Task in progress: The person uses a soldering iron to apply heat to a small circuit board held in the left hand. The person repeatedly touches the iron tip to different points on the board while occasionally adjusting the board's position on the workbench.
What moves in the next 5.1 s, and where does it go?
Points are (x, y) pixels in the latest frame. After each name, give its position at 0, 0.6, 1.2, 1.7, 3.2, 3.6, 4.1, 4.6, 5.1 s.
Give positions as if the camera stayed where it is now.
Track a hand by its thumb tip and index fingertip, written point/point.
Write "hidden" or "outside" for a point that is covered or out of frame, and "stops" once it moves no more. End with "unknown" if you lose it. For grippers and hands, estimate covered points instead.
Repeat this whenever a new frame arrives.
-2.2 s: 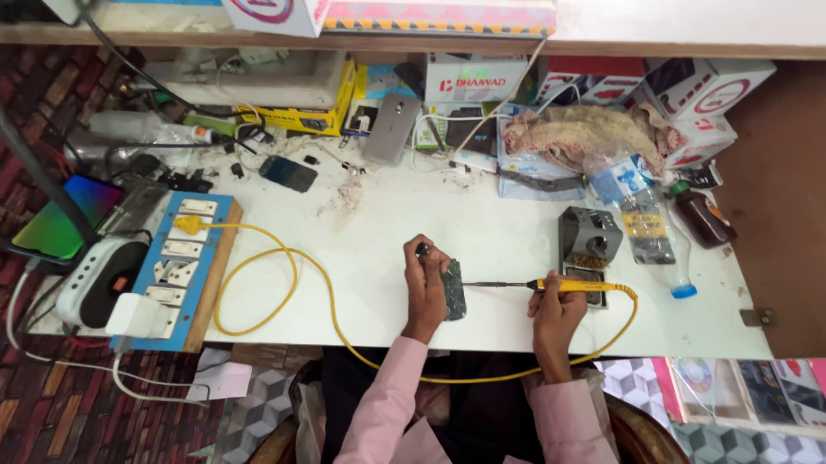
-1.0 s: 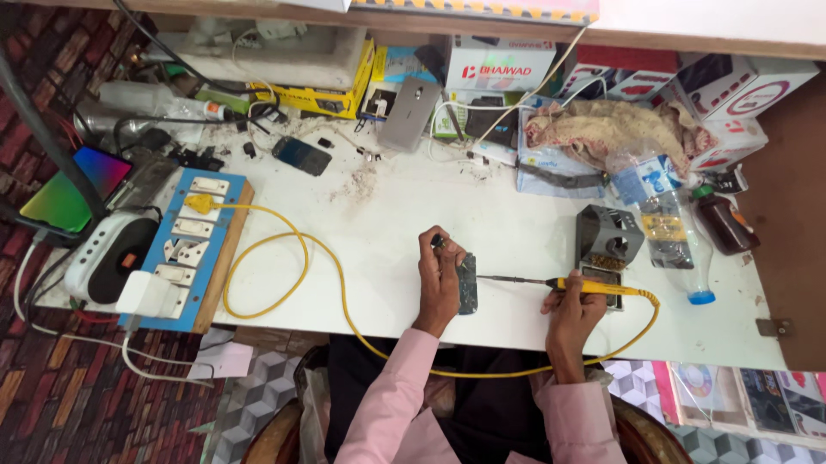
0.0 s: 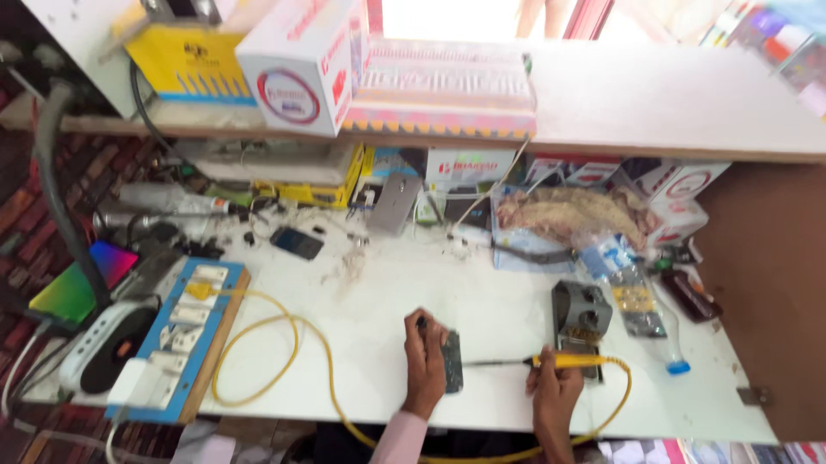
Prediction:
black and green screwdriver: (423, 325) (423, 332) (423, 333) (424, 333) (391, 335) (332, 323) (421, 336) (410, 342) (406, 341)
left hand: (436, 325)/(437, 322) (434, 326)/(435, 324) (433, 327)/(434, 327) (434, 326)/(436, 325) (399, 330)/(388, 319) (372, 355)/(353, 314) (418, 325)/(424, 321) (407, 331)/(415, 330) (405, 330)/(411, 322)

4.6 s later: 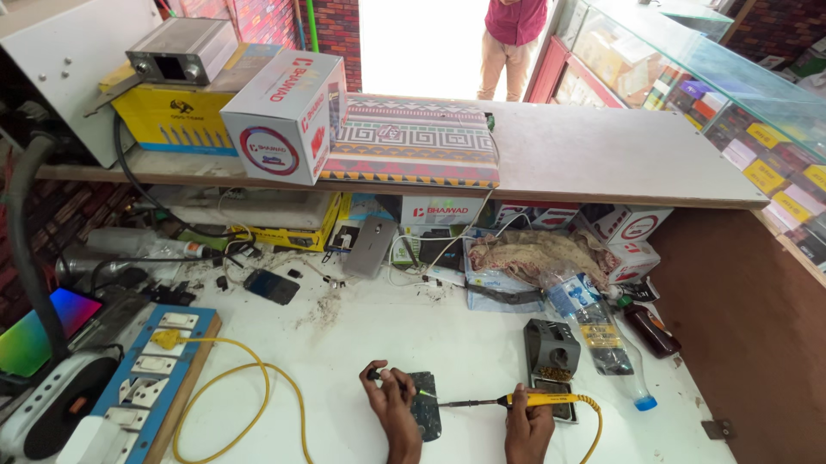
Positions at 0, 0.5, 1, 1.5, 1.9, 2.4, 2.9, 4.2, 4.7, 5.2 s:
left hand: (382, 367)/(390, 365) (379, 366)/(385, 358) (388, 363)/(393, 356) (398, 366)/(404, 359) (395, 365)/(402, 358) (401, 361)/(405, 357) (404, 363)/(409, 360) (408, 366)/(411, 359) (404, 371)/(409, 364) (393, 370)/(397, 359)
right hand: (520, 386)/(515, 395) (522, 385)/(515, 395) (521, 386)/(513, 395) (525, 395)/(516, 413) (524, 392)/(516, 405) (522, 387)/(515, 395) (518, 385)/(512, 392) (534, 392)/(524, 401) (540, 391)/(533, 400) (529, 389)/(523, 401)

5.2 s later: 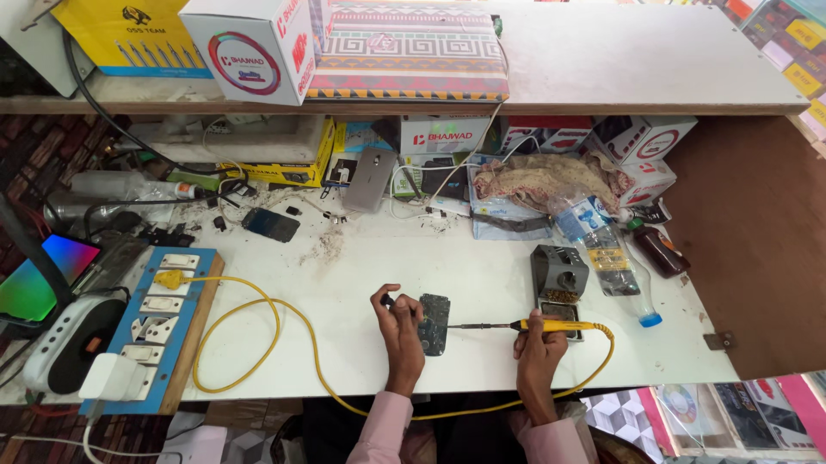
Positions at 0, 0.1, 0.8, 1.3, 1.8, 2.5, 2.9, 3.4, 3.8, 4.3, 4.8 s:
black and green screwdriver: (391, 303) (390, 303) (385, 298) (391, 292) (396, 292) (405, 288) stops
left hand: (399, 298)/(402, 289) (397, 295)/(400, 286) (386, 291)/(389, 284) (398, 289)/(403, 281) (403, 287)/(407, 279) (412, 283)/(418, 276) (416, 285)/(420, 277) (415, 284)/(419, 276) stops

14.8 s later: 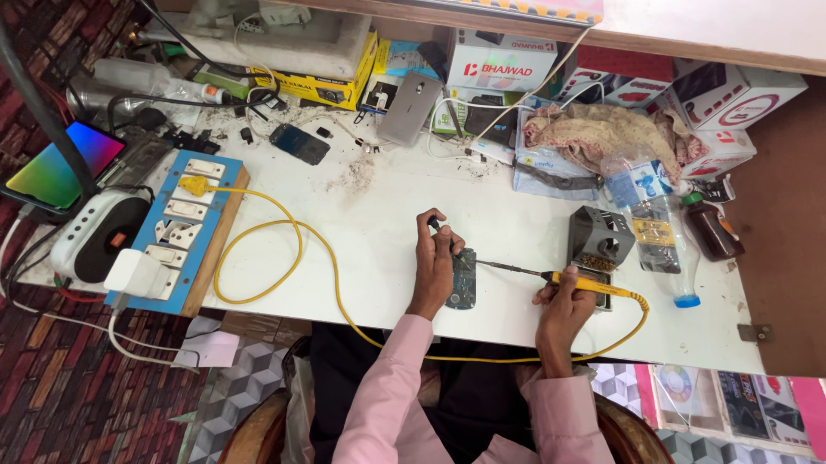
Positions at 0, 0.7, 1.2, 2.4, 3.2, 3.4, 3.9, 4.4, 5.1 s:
yellow soldering iron: (573, 281) (574, 280) (571, 278) (594, 307) (595, 317) (602, 320) (600, 315) (607, 324) (596, 312)
small dark circuit board: (463, 280) (462, 278) (463, 278) (462, 269) (474, 266) (480, 268) (480, 268) (473, 266) (473, 266)
black and green screwdriver: (438, 228) (437, 226) (438, 225) (407, 223) (466, 216) (466, 211) (444, 225) (429, 234) hidden
left hand: (444, 222)/(448, 220) (444, 222)/(447, 220) (444, 222)/(449, 220) (411, 218)/(416, 212) (464, 195)/(469, 198) (460, 194)/(469, 195) (451, 225)/(455, 220) (434, 228)/(444, 220) (407, 312)/(414, 269)
right hand: (573, 266)/(559, 280) (575, 267)/(560, 280) (571, 266)/(555, 279) (602, 294)/(585, 303) (602, 305)/(588, 315) (611, 309)/(592, 316) (615, 307)/(594, 310) (618, 311)/(596, 313) (602, 300)/(586, 307)

